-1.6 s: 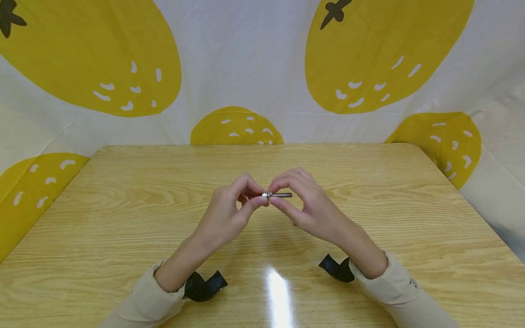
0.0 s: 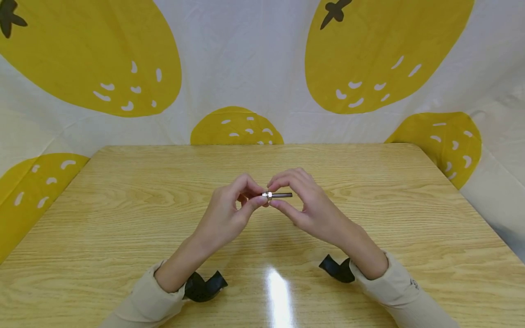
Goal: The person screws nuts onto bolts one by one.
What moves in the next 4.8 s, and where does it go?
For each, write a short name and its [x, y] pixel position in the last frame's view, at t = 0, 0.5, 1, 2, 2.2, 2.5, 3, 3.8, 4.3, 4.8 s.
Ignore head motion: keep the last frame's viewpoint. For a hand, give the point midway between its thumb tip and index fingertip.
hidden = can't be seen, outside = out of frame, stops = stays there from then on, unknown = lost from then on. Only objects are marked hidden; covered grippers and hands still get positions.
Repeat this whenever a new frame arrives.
long silver bolt: [277, 195] [280, 198] [277, 193] [279, 196] [277, 195] [266, 186] [220, 169] [207, 191] stops
silver hex nut: [270, 196] [273, 199] [269, 194] [270, 195] [269, 195] [258, 187] [216, 171] [202, 192] hidden hidden
left hand: [265, 199] [267, 203] [264, 198] [265, 201] [264, 199] [252, 190] [211, 173] [196, 195] [197, 194] [219, 191]
right hand: [269, 200] [271, 199] [267, 199] [268, 202] [267, 197] [269, 189] [275, 193] [286, 198] stops

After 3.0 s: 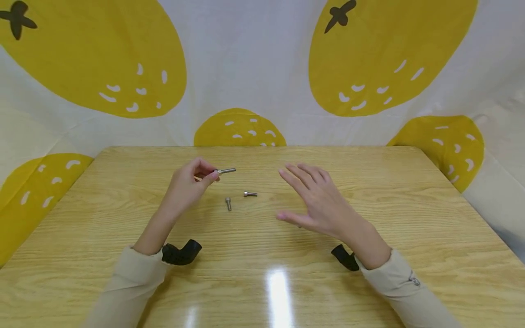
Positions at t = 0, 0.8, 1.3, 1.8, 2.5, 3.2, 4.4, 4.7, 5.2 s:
long silver bolt: [226, 170] [211, 192] stops
silver hex nut: [220, 172] [205, 193] hidden hidden hidden hidden hidden hidden hidden
medium silver bolt: [229, 204] [229, 204] [229, 204] [229, 204] [234, 212] [244, 202] [263, 199] [263, 199] [269, 199]
silver hex nut: hidden hidden hidden hidden hidden [300, 224] [301, 223] [301, 219] [292, 198]
left hand: [215, 174] [200, 196] [200, 195] [222, 192] [228, 213] [237, 206] [254, 207] [255, 206] [261, 206]
right hand: [279, 195] [289, 199] stops

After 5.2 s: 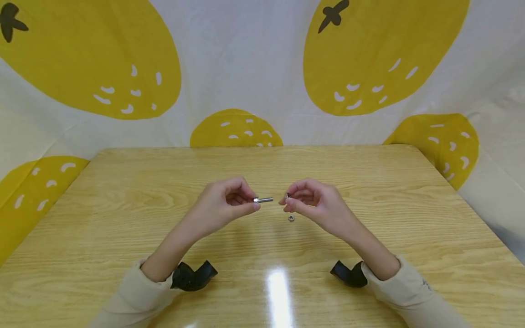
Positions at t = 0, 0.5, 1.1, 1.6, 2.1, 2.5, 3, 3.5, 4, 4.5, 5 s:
medium silver bolt: [263, 200] [271, 201] [271, 199] [273, 199] [272, 198] [271, 197] [272, 197] [273, 197] [277, 200] [272, 196] [274, 198]
left hand: [256, 206] [263, 206] [265, 204] [266, 204] [266, 202] [265, 201] [266, 201] [267, 202] [271, 204] [266, 201] [267, 201]

